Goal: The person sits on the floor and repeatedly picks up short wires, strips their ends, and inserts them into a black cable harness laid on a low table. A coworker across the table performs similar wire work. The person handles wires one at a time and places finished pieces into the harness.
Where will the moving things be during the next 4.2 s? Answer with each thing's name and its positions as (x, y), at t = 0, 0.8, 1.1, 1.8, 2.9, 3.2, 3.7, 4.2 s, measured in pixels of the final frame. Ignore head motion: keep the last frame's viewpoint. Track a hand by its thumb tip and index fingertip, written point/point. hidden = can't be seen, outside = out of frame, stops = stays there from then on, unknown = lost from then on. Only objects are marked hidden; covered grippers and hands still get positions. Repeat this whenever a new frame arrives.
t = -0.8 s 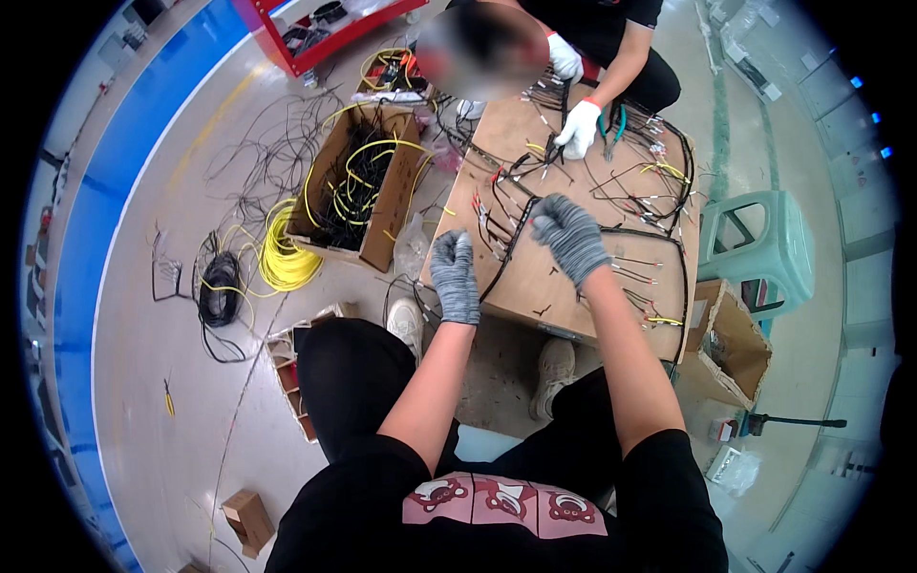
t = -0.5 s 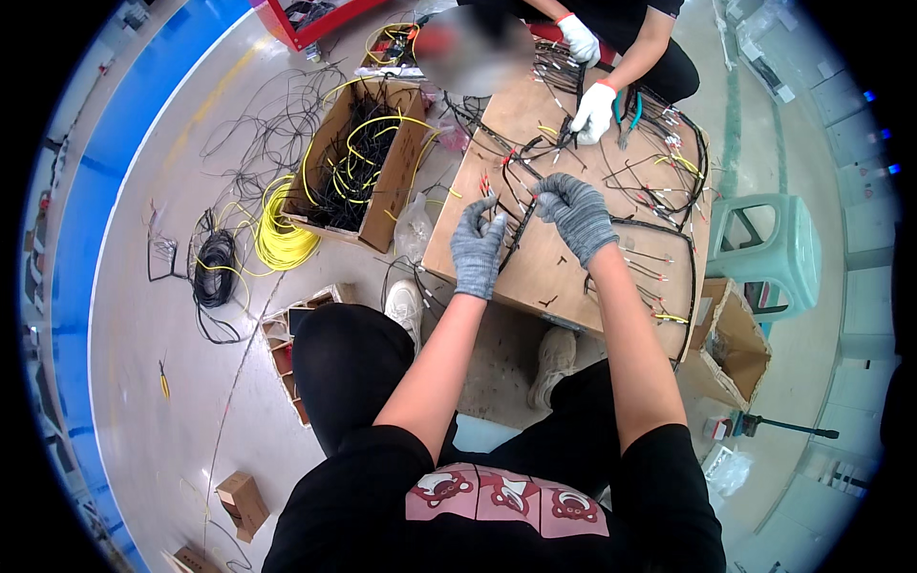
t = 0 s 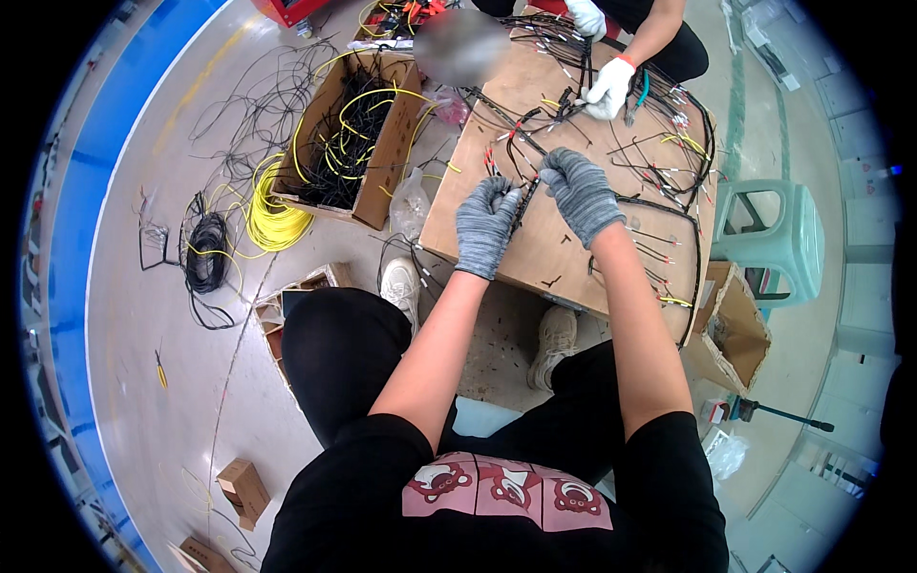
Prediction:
small red wire terminals: (539, 178) (541, 175) hidden hidden (532, 200) (525, 199) (300, 265) (308, 395)
left hand: (519, 194)/(512, 189) (519, 197)/(513, 187) (469, 210)/(482, 204) (479, 200)/(482, 194) (524, 209)/(520, 205) (521, 206)/(517, 201) (267, 234)/(278, 238) (283, 391)/(295, 382)
right hand: (545, 171)/(548, 170) (548, 174)/(548, 169) (504, 228)/(501, 219) (536, 207)/(535, 203) (541, 189)/(537, 184) (536, 196)/(536, 185) (676, 216)/(669, 203) (698, 257)/(695, 248)

